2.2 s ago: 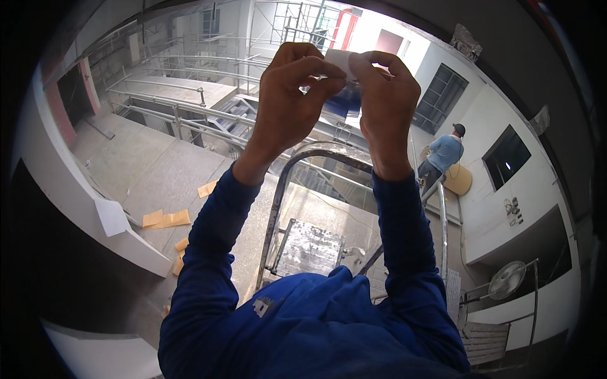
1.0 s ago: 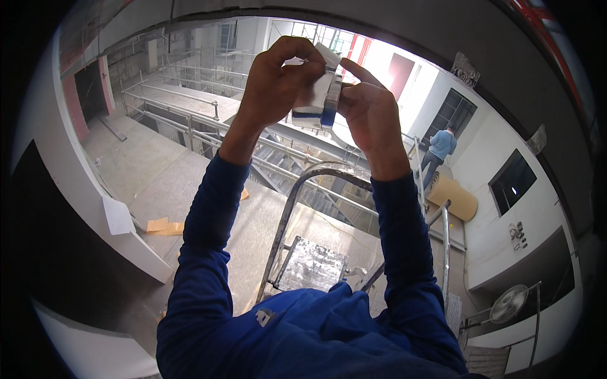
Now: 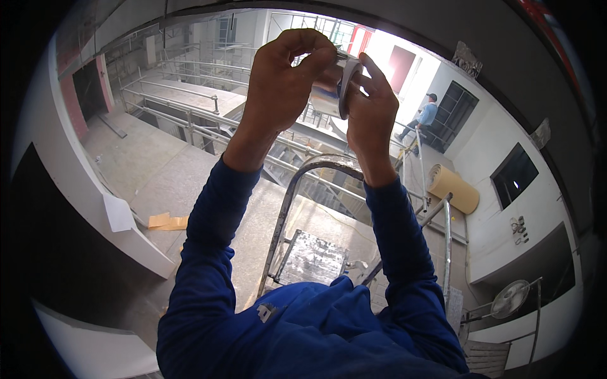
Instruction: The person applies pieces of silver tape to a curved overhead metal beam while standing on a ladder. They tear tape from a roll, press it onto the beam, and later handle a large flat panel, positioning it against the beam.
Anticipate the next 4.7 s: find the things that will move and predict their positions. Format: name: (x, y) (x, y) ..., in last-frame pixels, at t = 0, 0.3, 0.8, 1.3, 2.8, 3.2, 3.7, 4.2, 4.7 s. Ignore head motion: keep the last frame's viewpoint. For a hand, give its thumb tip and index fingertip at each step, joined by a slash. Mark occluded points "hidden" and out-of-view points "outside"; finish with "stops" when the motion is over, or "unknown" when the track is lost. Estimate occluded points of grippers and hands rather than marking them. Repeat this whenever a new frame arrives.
roll of silver foil tape: (337, 87) (333, 89) (335, 101) (341, 109) (306, 64) (304, 63) (303, 63) (305, 65) (309, 62)
left hand: (327, 52)/(330, 49) (331, 46)/(332, 41) (330, 61)/(332, 58) (333, 67)/(339, 63) outside outside outside outside outside
right hand: (351, 82)/(359, 57) (347, 85)/(357, 59) (339, 95)/(359, 60) (345, 98)/(348, 73) (327, 41)/(321, 40) (323, 38)/(319, 37) (324, 38)/(319, 39) (324, 42)/(321, 42) (323, 44)/(321, 44)

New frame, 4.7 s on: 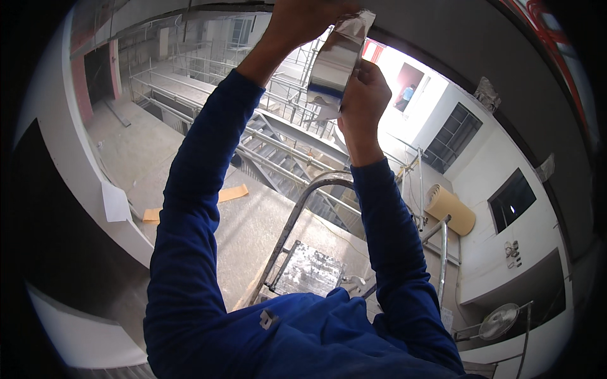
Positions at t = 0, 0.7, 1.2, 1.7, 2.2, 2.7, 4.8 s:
roll of silver foil tape: (332, 78) (333, 88) (331, 89) (332, 96) (330, 100) (335, 101) (346, 98)
left hand: (349, 6)/outside (330, 20)/outside (334, 15)/outside (354, 29)/(352, 15) (363, 46)/(363, 17) (365, 47)/(366, 20) (349, 53)/(360, 41)
right hand: (348, 61)/(346, 60) (349, 69)/(346, 67) (351, 69)/(347, 73) (352, 76)/(348, 77) (349, 81)/(346, 82) (352, 84)/(348, 85) (358, 82)/(355, 78)

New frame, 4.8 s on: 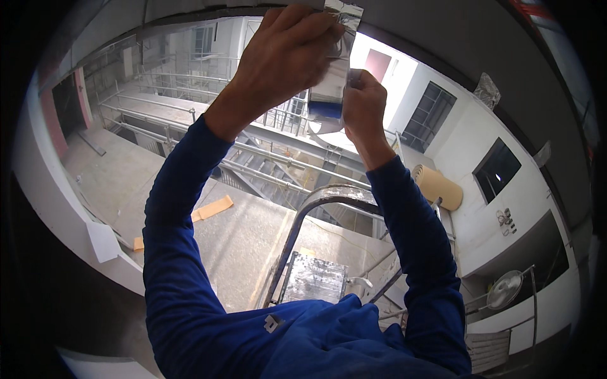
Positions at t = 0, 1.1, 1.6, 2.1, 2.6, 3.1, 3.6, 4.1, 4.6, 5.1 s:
roll of silver foil tape: (328, 99) (326, 76) (329, 71) (327, 70) (331, 69) (336, 68) (344, 67) (373, 82) (374, 110) (364, 125)
left hand: (331, 52)/(344, 37) (347, 21)/(328, 6) (320, 21)/(306, 9) (322, 27)/(328, 28) (323, 20)/(329, 22) (330, 24)/(334, 24) (331, 23)/(334, 26) (369, 48)/(370, 49) (367, 68)/(361, 61) (358, 63)/(316, 67)
right hand: (340, 81)/(336, 76) (339, 57)/(339, 63) (341, 56)/(342, 62) (342, 65)/(342, 59) (340, 57)/(341, 62) (345, 58)/(346, 60) (353, 61)/(351, 56) (385, 78)/(384, 75) (371, 99)/(367, 99) (365, 121)/(353, 113)

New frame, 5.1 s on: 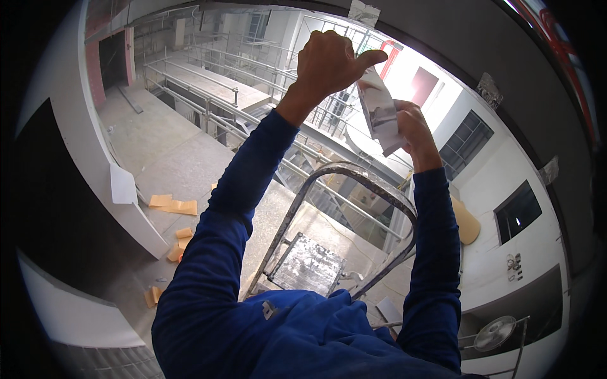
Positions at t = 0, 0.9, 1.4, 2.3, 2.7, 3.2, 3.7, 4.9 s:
roll of silver foil tape: (383, 120) (390, 138) (404, 154) (420, 164) (420, 159) (421, 164) (419, 172) (382, 148)
left hand: (381, 61)/(346, 61) (379, 40)/(343, 41) (356, 25)/(349, 23) (422, 45)/(419, 33) (401, 33)/(409, 23) (373, 29)/(377, 10) (300, 16)/outside (283, 8)/(273, 9)
right hand: (384, 116)/(376, 109) (388, 128)/(380, 118) (399, 141)/(394, 135) (416, 148)/(415, 144) (418, 141)/(416, 138) (421, 147)/(420, 142) (417, 158)/(418, 151) (386, 122)/(383, 123)

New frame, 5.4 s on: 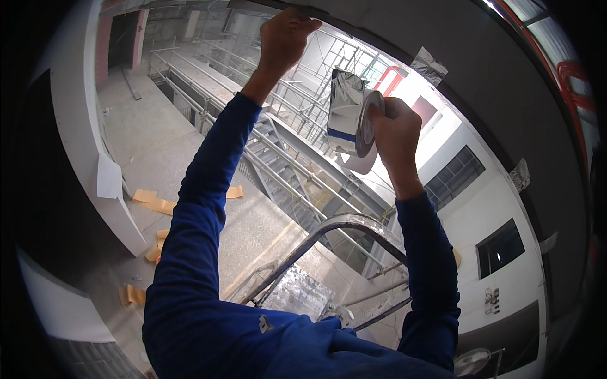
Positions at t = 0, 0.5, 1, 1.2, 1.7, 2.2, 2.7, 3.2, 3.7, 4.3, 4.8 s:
roll of silver foil tape: (354, 121) (312, 64) (308, 56) (307, 56) (303, 56) (301, 56) (302, 57) (303, 59) stops
left hand: (316, 24)/(312, 21) (313, 16)/(317, 17) outside/(322, 1) outside/(321, 1) outside/(322, 0) outside (328, 5)/outside (294, 28)/(290, 30) (305, 21)/(295, 30) (299, 18)/(307, 21) (305, 15)/(309, 20)
right hand: (369, 104)/(373, 104) (324, 56)/(329, 60) (318, 58)/(320, 63) (316, 59)/(317, 63) (312, 64)/(311, 67) (310, 65)/(309, 68) (309, 64)/(311, 68) (309, 66)/(309, 71) (309, 68)/(309, 72) stops

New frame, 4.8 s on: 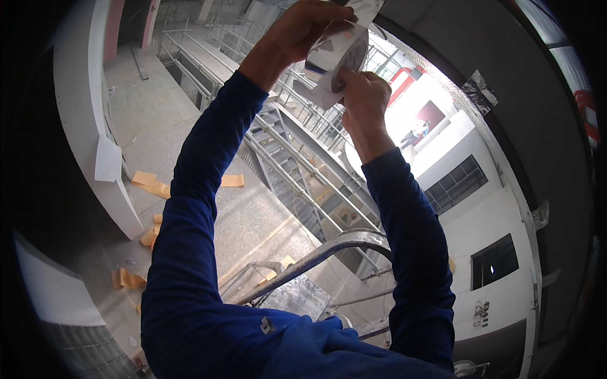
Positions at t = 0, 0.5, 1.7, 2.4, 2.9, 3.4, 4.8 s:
roll of silver foil tape: (338, 57) (339, 58) (347, 57) (362, 51) (366, 53) (364, 52) (361, 53)
left hand: (343, 7)/(346, 13) (354, 15)/(355, 22) (360, 18)/(356, 29) (368, 24)/(350, 24) (367, 19)/(344, 22) (373, 11)/(352, 14) (362, 22)/(360, 22)
right hand: (341, 69)/(341, 72) (340, 70)/(342, 73) (349, 71)/(349, 73) (365, 55)/(367, 60) (370, 55)/(373, 59) (370, 54)/(372, 60) (369, 59)/(369, 64)

